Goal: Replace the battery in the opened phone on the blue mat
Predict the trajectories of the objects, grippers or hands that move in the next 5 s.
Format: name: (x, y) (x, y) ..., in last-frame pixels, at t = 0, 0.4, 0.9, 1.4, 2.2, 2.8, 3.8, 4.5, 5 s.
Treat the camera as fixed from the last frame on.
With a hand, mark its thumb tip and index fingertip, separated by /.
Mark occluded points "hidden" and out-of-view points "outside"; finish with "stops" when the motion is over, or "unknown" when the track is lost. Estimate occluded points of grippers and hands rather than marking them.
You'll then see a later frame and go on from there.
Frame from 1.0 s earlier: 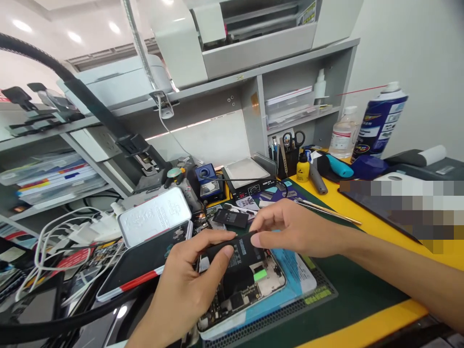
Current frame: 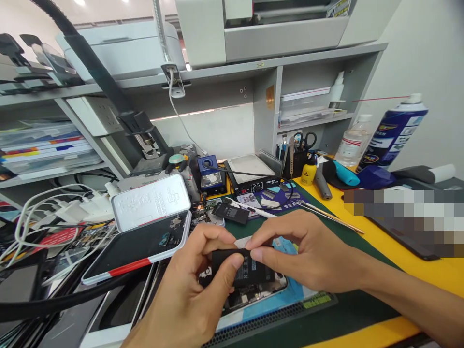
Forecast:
left hand: (234, 252)/(230, 246) (234, 252)/(228, 247) (230, 250)/(224, 242) (232, 254)/(225, 244) (231, 288)/(243, 278) (192, 289)/(214, 283) (229, 286)/(234, 292) (229, 300)/(243, 290) (217, 311)/(246, 292)
right hand: (255, 255)/(249, 258) (255, 257)/(248, 259) (255, 259)/(241, 242) (254, 258)/(242, 256) (270, 277)/(253, 258) (262, 277)/(251, 260) (270, 279)/(252, 270) (271, 281)/(251, 290) (266, 277)/(252, 285)

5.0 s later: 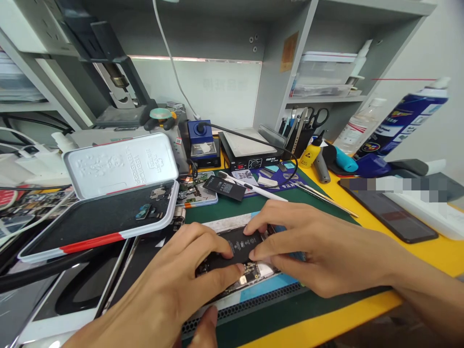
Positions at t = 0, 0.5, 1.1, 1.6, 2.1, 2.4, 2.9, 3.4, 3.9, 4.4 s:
left hand: (210, 295)/(245, 274) (221, 287)/(247, 280) (213, 272)/(244, 277) (218, 280)/(248, 277) (222, 279)/(248, 277) (215, 281)/(245, 282) (210, 286)/(242, 285) (212, 288)/(242, 290) (212, 288)/(242, 285) (211, 283)/(239, 282)
right hand: (271, 259)/(252, 266) (272, 258)/(253, 266) (272, 254)/(258, 265) (271, 255)/(254, 263) (269, 254)/(249, 262) (269, 257)/(250, 267) (273, 256)/(252, 267) (272, 257)/(254, 268) (277, 257)/(253, 273) (282, 261)/(256, 269)

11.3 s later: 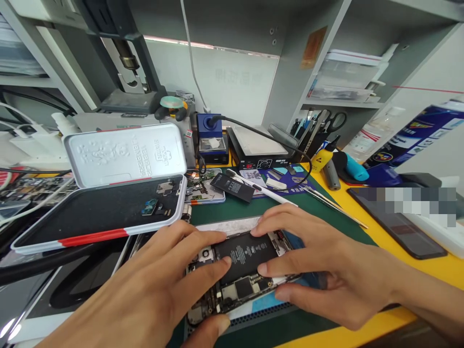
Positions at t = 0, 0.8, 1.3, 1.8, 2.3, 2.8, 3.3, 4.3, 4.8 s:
black phone battery with Apple logo: (245, 256) (244, 255) (253, 258) (261, 257) (261, 256) (257, 257) (256, 256) (256, 253) (253, 254)
opened phone chassis: (243, 272) (241, 271) (247, 274) (256, 271) (256, 270) (254, 271) (254, 269) (253, 268) (250, 270)
right hand: (286, 286)/(266, 278) (299, 292)/(260, 270) (305, 273)/(277, 238) (286, 250)/(264, 224) (279, 254)/(262, 229) (272, 251)/(259, 227) (274, 252)/(260, 228) (276, 259)/(262, 228) (279, 262)/(278, 263)

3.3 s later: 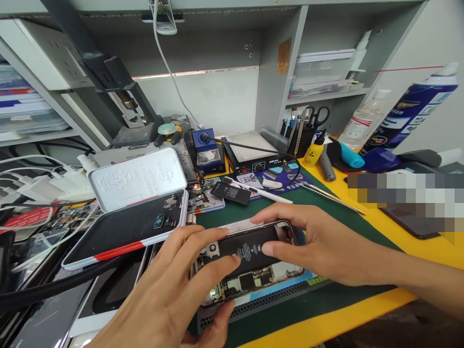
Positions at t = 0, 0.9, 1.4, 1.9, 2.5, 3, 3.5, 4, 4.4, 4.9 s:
left hand: (209, 287)/(237, 259) (211, 289)/(235, 265) (212, 292)/(234, 267) (215, 286)/(239, 264) (220, 282)/(238, 264) (222, 287)/(239, 266) (223, 289)/(242, 278) (223, 281)/(243, 276) (219, 278)/(242, 276) (215, 280)/(240, 276)
right hand: (265, 246)/(252, 227) (266, 252)/(253, 226) (268, 254)/(270, 255) (271, 266)/(267, 265) (267, 267)/(266, 265) (269, 269)/(266, 267) (273, 274)/(267, 272) (283, 285)/(260, 282) (282, 286)/(257, 281) (278, 276)/(263, 272)

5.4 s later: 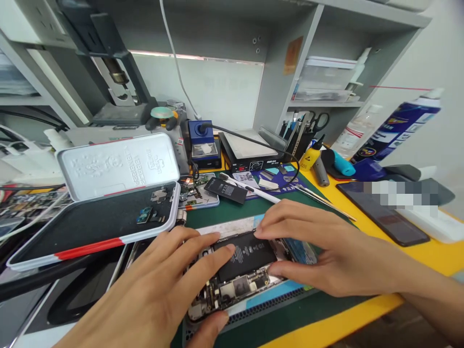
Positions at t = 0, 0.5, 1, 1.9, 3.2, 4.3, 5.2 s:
black phone battery with Apple logo: (244, 255) (242, 252) (243, 253) (237, 239) (104, 214) (113, 214) (113, 214)
left hand: (207, 293)/(234, 252) (203, 297)/(227, 249) (205, 294)/(229, 249) (203, 292)/(223, 241) (190, 341)/(224, 272) unknown
right hand: (277, 266)/(258, 242) (272, 264)/(257, 246) (274, 261)/(264, 253) (270, 242)/(258, 239) (111, 209)/(87, 222) (226, 195)/(231, 188) (156, 221)/(163, 224)

